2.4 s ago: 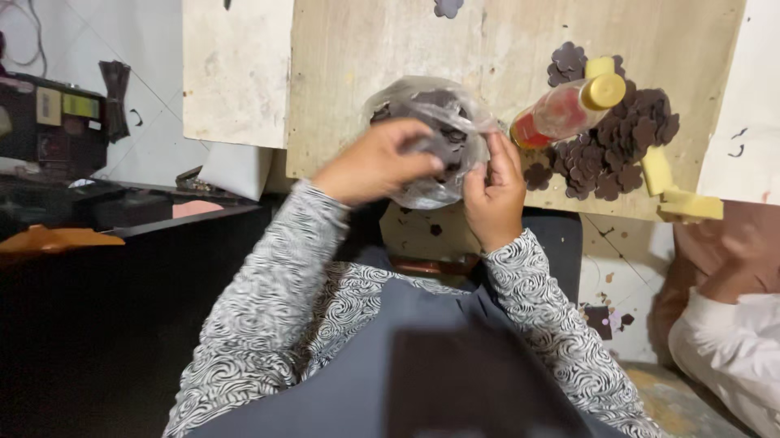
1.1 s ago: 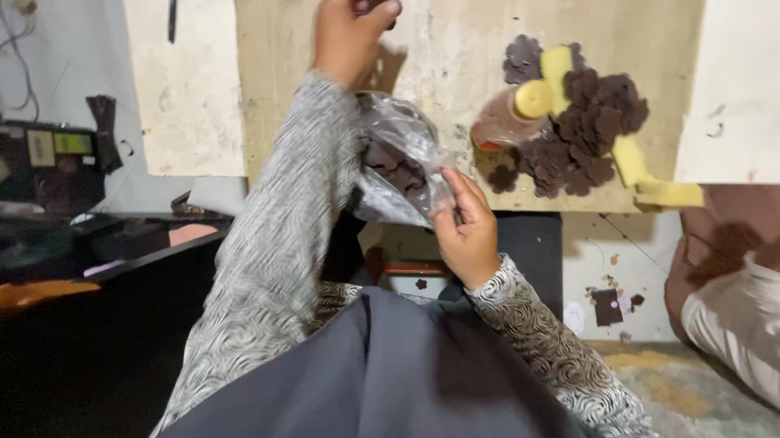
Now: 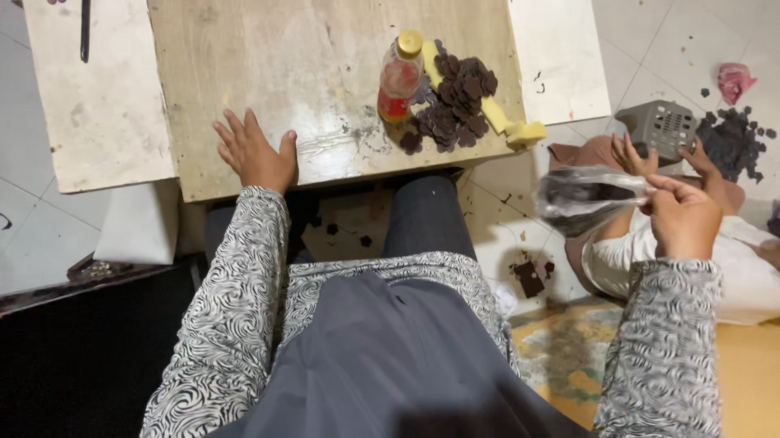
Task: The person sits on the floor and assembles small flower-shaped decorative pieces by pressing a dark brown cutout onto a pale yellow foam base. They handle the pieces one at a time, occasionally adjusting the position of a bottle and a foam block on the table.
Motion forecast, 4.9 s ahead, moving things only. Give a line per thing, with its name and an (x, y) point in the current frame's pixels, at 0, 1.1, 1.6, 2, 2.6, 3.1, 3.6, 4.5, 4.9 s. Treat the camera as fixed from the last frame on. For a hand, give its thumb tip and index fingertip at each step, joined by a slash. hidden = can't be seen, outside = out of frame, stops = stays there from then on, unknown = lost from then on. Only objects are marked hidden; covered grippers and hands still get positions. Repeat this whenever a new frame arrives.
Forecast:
clear plastic bag of cutouts: (587, 198) (615, 112) (624, 94) (615, 103) (600, 117) (587, 129) stops
low wooden table: (335, 67) (335, 67) (335, 67) (335, 67) (335, 67) (337, 65) (375, 120) (347, 83) (340, 70)
left hand: (294, 131)/(243, 104) (286, 122)/(242, 102) (289, 121)/(245, 100) (287, 114)/(245, 94) (245, 140)/(180, 137) (217, 144)/(231, 168) unknown
right hand: (653, 184)/(648, 174) (641, 103)/(642, 107) (643, 81)/(670, 71) (412, 91)/(444, 60) (453, 123)/(436, 132) (448, 106)/(432, 103) (470, 109)/(463, 98) (455, 107)/(438, 101) (455, 118)/(442, 115)

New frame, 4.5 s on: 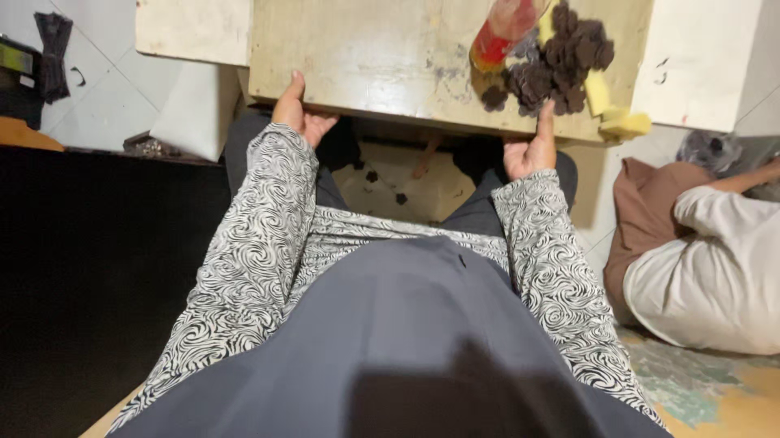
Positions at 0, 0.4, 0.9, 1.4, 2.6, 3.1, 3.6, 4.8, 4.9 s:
flat yellow foam strip: (547, 34) (547, 34) (547, 34) (547, 34) (547, 34) hidden hidden (574, 6) (598, 12)
long yellow foam strip: (597, 94) (597, 94) (597, 94) (597, 94) (597, 94) (597, 94) (583, 87) hidden hidden
low wooden table: (448, 30) (445, 15) (452, 23) (447, 19) (441, 30) stops
pile of brown flower cutouts: (558, 67) (558, 67) (558, 67) (558, 67) (558, 67) (564, 51) (552, 64) stops
left hand: (297, 53)/(323, 64) (300, 60)/(314, 76) (298, 66)/(325, 75) (298, 79)/(321, 89) (302, 77)/(326, 102) (305, 77)/(332, 103) (407, 153)/(398, 156) (362, 65)/(326, 35) (361, 66)/(325, 37)
right hand: (557, 87)/(538, 77) (551, 101)/(536, 94) (555, 111)/(534, 108) (565, 110)/(541, 109) (498, 133)/(514, 137) (481, 101)/(540, 61) (574, 93)/(592, 68) (578, 8)/(585, 2) (603, 1)/outside

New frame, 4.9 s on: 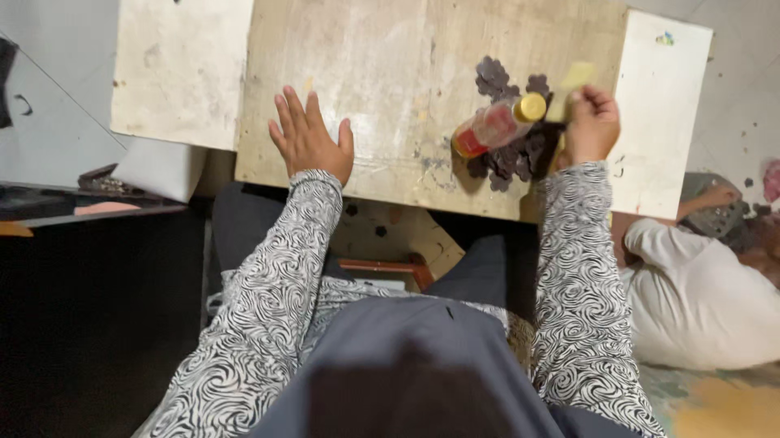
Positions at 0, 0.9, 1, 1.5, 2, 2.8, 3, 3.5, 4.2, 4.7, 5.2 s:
plastic bottle with yellow cap: (496, 127) (496, 127) (496, 127) (496, 127) (496, 127) (496, 127) (490, 118) (434, 110) (452, 127) stops
flat yellow foam strip: (569, 91) (653, 148) (625, 152) (628, 162) stops
folded yellow foam piece: (594, 216) (594, 216) (594, 216) (607, 198) (645, 186) stops
pile of brown flower cutouts: (518, 152) (518, 152) (518, 152) (518, 152) (518, 152) (557, 121) (564, 126) (554, 130) stops
left hand: (344, 125)/(307, 94) (335, 124)/(299, 96) (335, 124)/(299, 97) (333, 123)/(299, 95) (335, 123)/(300, 95) (339, 120)/(302, 91) (340, 116)/(302, 88) (345, 119)/(308, 88) (344, 120)/(306, 88) (405, 173)/(402, 161) (493, 228)/(479, 201)
right hand: (574, 81)/(585, 74) (658, 146)/(674, 127) (652, 148)/(672, 128) (598, 194)/(599, 184) (632, 173)/(649, 175) (490, 155)/(510, 131) (463, 148)/(521, 104) (397, 119)/(441, 75) (441, 160)/(466, 125) (433, 160)/(442, 130) (436, 175)/(446, 145)

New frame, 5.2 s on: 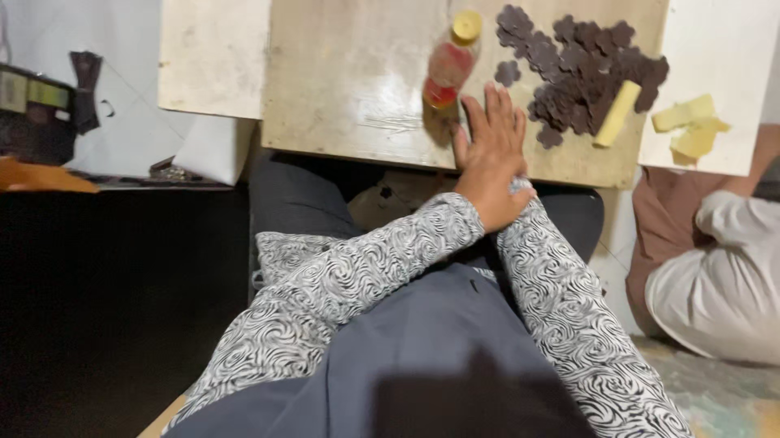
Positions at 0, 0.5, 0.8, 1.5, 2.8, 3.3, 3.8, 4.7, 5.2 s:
left hand: (525, 195)/(510, 166) (519, 183)/(509, 174) (551, 286)/(546, 279) (544, 286)/(536, 234) (376, 375)/(338, 334) (523, 341)/(571, 266) (523, 283)/(531, 207) (534, 290)/(547, 232) (537, 283)/(558, 226)
right hand: (465, 143)/(476, 110) (453, 127)/(465, 91) (466, 124)/(484, 84) (517, 83)/(521, 43) outside (532, 161)/(532, 155) (393, 103)/(395, 96) (418, 129)/(423, 127) (405, 155)/(414, 151)

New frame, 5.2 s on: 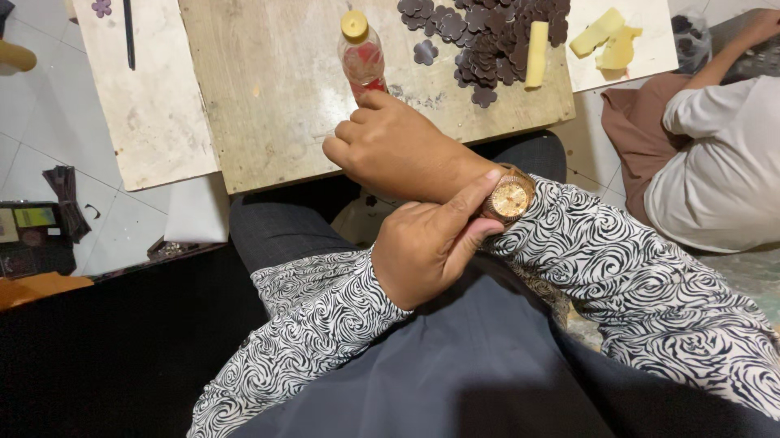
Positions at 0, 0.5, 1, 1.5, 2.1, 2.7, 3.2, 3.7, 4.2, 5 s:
flat yellow foam strip: (597, 32) (597, 32) (597, 32) (590, 22) (514, 58) (332, 168) (281, 203) (338, 172) (390, 169) (325, 122)
folded yellow foam piece: (618, 50) (618, 50) (618, 50) (660, 21) (652, 21) stops
left hand: (496, 229)/(492, 171) (483, 233)/(474, 174) (351, 148)/(298, 118) (351, 144)/(297, 117) (363, 146)/(310, 114) (384, 153)/(386, 143) (371, 165)/(381, 152) (383, 175)/(392, 158) (396, 193)/(391, 173) (314, 137)/(308, 129)
right hand: (349, 158)/(355, 152) (372, 160)/(371, 151) (525, 78)/(530, 65) (590, 36)/(583, 22) (532, 64)/(525, 46) (413, 146)/(406, 134) (383, 190)/(365, 187) (400, 173)/(405, 146) (402, 181)/(402, 164) (583, 61)/(601, 25)

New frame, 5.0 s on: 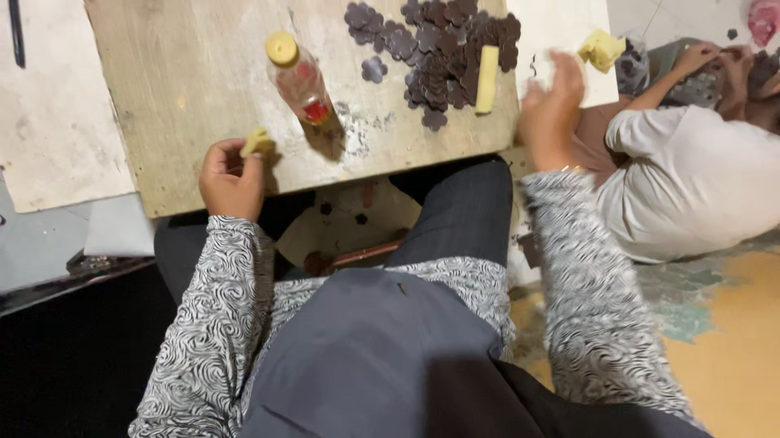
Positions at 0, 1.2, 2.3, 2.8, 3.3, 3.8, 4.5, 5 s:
flat yellow foam strip: (256, 142) (245, 121) (245, 117) (246, 119) (247, 122) (245, 121) (299, 168) (319, 175)
long yellow foam strip: (486, 79) (486, 79) (506, 43) (463, 34) outside outside (443, 49) (443, 49)
folded yellow foam piece: (601, 50) (495, 67) (539, 50) stops
pile of brown flower cutouts: (450, 55) (450, 55) (450, 55) (427, 49) (422, 61) (410, 65) (387, 71) (387, 71)
left hand: (254, 149)/(246, 140) (246, 134)/(239, 124) (253, 130)/(242, 115) (253, 131)/(243, 118) (254, 137)/(243, 122) (254, 133)/(244, 120) (290, 179)/(291, 168) (329, 188)/(309, 155)
right hand: (533, 80)/(550, 46) (500, 82)/(522, 62) (491, 50)/(515, 25) (467, 32)/outside outside outside (353, 166)/(346, 140) (345, 176)/(337, 156)

